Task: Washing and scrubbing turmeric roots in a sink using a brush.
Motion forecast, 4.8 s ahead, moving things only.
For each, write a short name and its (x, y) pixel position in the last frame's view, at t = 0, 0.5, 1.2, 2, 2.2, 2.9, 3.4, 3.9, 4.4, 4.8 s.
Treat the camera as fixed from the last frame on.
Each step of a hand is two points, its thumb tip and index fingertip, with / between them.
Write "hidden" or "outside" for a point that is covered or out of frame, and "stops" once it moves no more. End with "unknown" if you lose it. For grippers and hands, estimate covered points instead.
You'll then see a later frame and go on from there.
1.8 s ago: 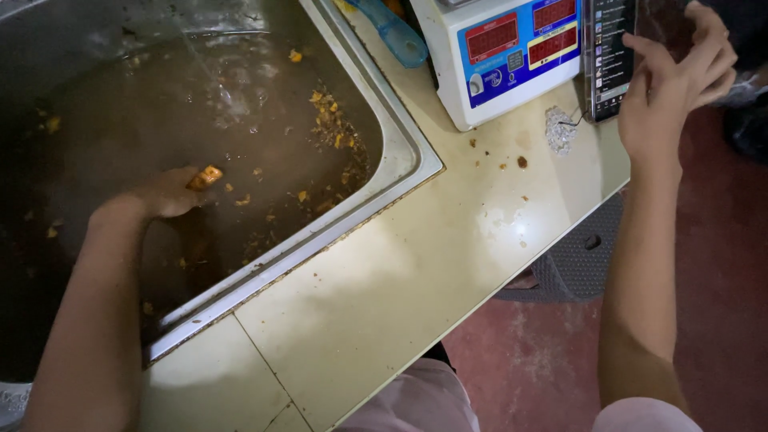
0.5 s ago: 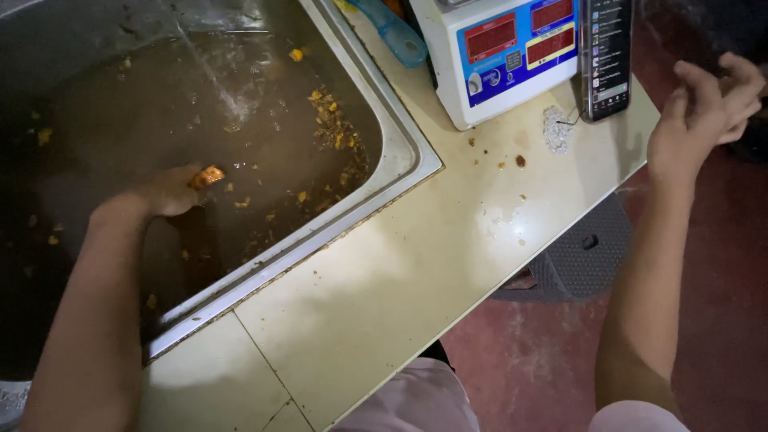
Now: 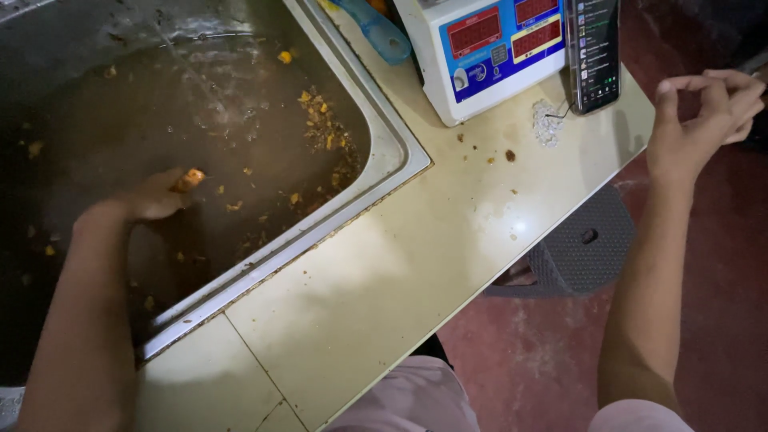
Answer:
blue scrub brush with yellow bristles: (370, 22) (370, 22) (370, 22) (370, 22) outside (185, 82) (139, 89) (127, 83) (109, 65) (204, 136)
slender orange turmeric root: (190, 180) (188, 178) (211, 182) (184, 134) (206, 120) (188, 111) (147, 73) (182, 89) (172, 89) (2, 56)
left hand: (195, 199)/(195, 187) (189, 197)/(192, 185) (218, 208)/(208, 202) (188, 154)/(193, 142) (202, 109)/(214, 103) (192, 110)/(191, 105) (156, 82)/(165, 65) (155, 73)/(173, 51) (132, 63)/(156, 42) outside
right hand: (665, 81)/(673, 86) (668, 76)/(668, 82) (354, 220)/(347, 218) (274, 131)/(281, 116) (342, 14)/outside (212, 104)/(168, 60) (180, 105)/(130, 59) (166, 99)/(127, 45) (142, 80)/(113, 24) (224, 142)/(205, 99)

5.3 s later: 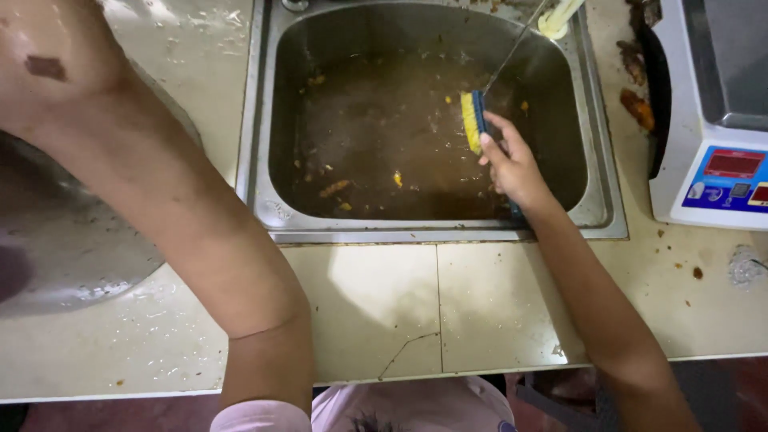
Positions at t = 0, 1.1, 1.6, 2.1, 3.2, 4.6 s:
blue scrub brush with yellow bristles: (482, 138) (496, 128) (487, 123) (509, 126) (481, 96) (475, 112)
knobby orange turmeric root: hidden hidden (450, 87) (477, 111) (456, 88) (456, 72)
left hand: (114, 59)/(99, 58) (418, 187)/(415, 170) (452, 50)/(462, 60) (474, 86)/(463, 111) (447, 61)/(463, 94) (452, 57)/(452, 67)
right hand: (485, 139)/(486, 114) (492, 125)/(506, 111) (486, 125)/(489, 85) (517, 117)/(519, 97) (472, 107)/(484, 68) (481, 116)/(489, 76)

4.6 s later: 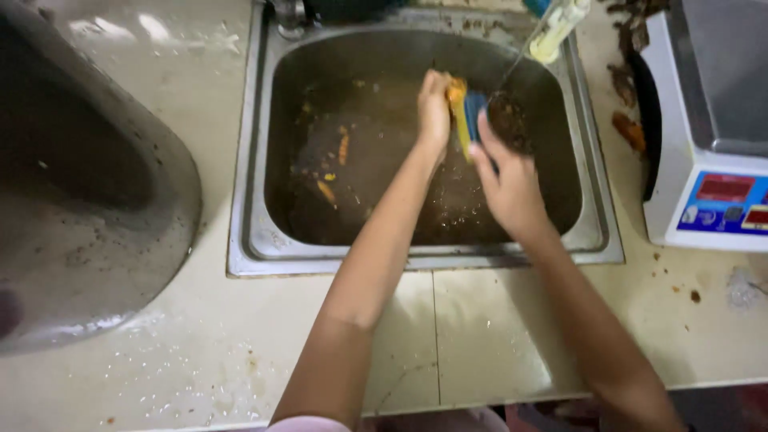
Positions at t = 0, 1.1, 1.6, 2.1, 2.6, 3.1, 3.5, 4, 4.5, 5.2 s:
blue scrub brush with yellow bristles: (475, 137) (492, 140) (514, 109) (531, 26) (502, 95) (524, 85) (518, 109) (491, 125) (532, 54) (497, 120)
knobby orange turmeric root: (455, 94) (475, 109) (497, 118) (476, 112) (459, 102) (489, 95) (488, 102) (477, 81) (497, 100) (472, 98)
left hand: (451, 79)/(451, 89) (461, 74)/(465, 76) (493, 88)/(515, 95) (496, 95)/(488, 102) (479, 89)/(485, 77) (486, 86)/(490, 72) (485, 75)/(507, 84) (462, 66)/(475, 77) (501, 88)/(510, 85) (464, 76)/(484, 78)
right hand: (481, 139)/(488, 100) (494, 148)/(498, 115) (519, 111)/(523, 80) outside (488, 113)/(494, 72) (517, 80)/(537, 45) (510, 104)/(529, 69) (479, 139)/(492, 98) (514, 31)/(525, 51) (485, 129)/(502, 86)

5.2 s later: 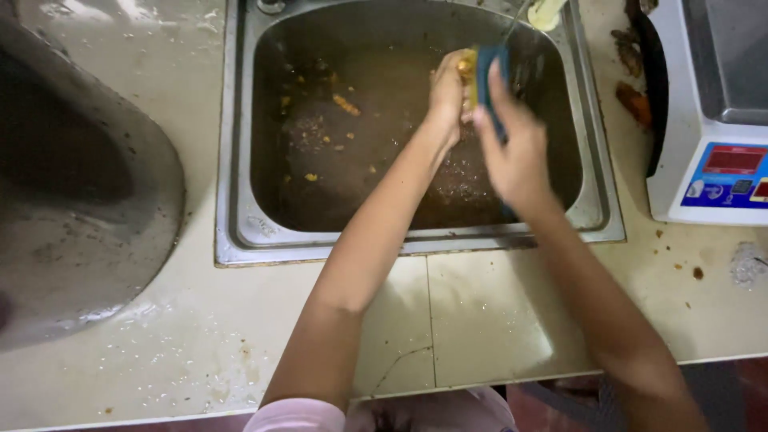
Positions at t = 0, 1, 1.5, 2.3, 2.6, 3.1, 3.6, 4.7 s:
blue scrub brush with yellow bristles: (492, 101) (527, 127) (527, 124) (503, 146) (498, 145) (521, 125) (520, 121) (510, 130)
knobby orange turmeric root: (468, 77) (480, 14) hidden hidden hidden hidden hidden hidden
long ridged turmeric root: hidden hidden hidden hidden hidden (459, 89) (493, 83) (453, 78)
left hand: (458, 54)/(480, 55) (503, 37)/(489, 6) (118, 96)/(115, 82) (338, 145)/(338, 116) (412, 203)/(382, 162) (463, 98)/(472, 102) (495, 89)/(501, 76) (445, 65)/(457, 57)
right hand: (481, 111)/(496, 64) (526, 113)/(526, 90) (525, 113)/(524, 90) (496, 143)/(498, 117) (494, 144)/(493, 118) (522, 114)/(524, 93) (519, 117)/(527, 81) (510, 126)/(520, 89)

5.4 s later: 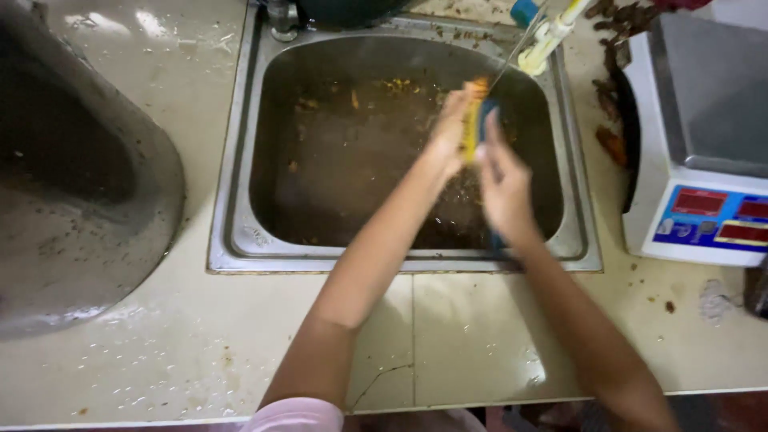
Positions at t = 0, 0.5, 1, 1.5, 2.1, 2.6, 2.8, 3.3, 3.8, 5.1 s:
blue scrub brush with yellow bristles: (484, 146) (499, 175) (516, 107) (476, 142) (513, 63) (527, 111) (522, 91) (480, 115) (536, 99) (508, 103)
long ridged turmeric root: (475, 101) (479, 107) (487, 122) (477, 102) (475, 107) (492, 107) (478, 93) (451, 116) (478, 95) (469, 103)
left hand: (470, 87)/(473, 98) (466, 79)/(482, 79) (493, 93)/(502, 92) (470, 81)/(498, 86) (472, 79)/(488, 80) (490, 100)/(498, 87) (471, 80)/(479, 96) (449, 90)/(460, 114) (481, 89)/(493, 94) (461, 95)/(480, 87)
right hand: (479, 152)/(495, 116) (498, 174)/(506, 137) (514, 103)/(532, 69) (473, 159)/(480, 116) (514, 39)/(530, 70) (527, 87)/(510, 100) (512, 92)/(518, 90) (465, 128)/(482, 81) (527, 92)/(556, 74) (511, 90)/(509, 87)

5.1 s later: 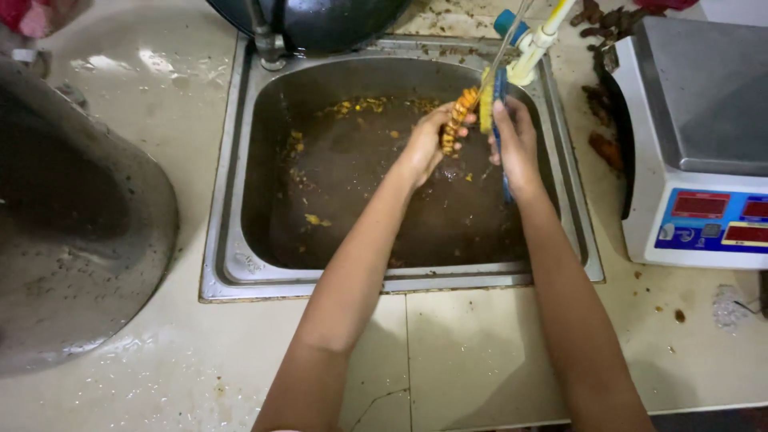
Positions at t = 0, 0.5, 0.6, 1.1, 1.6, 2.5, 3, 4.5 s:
blue scrub brush with yellow bristles: (496, 118) (500, 104) (500, 101) (498, 102) (504, 99) (506, 101) (491, 108) (482, 117)
long ridged turmeric root: (458, 119) (451, 110) (454, 115) (451, 99) (467, 123) (480, 120) (474, 134) (270, 32)
left hand: (449, 112)/(468, 103) (441, 104)/(455, 100) (448, 106)/(463, 102) (442, 104)/(450, 99) (458, 114)/(479, 117) (472, 121)/(467, 124) (456, 108)/(464, 124) (245, 77)/(248, 89)
right hand: (497, 105)/(495, 101) (484, 110)/(510, 82) (486, 108)/(512, 83) (489, 110)/(503, 91) (485, 110)/(513, 86) (490, 109)/(517, 91) (483, 110)/(502, 90) (470, 124)/(487, 88)

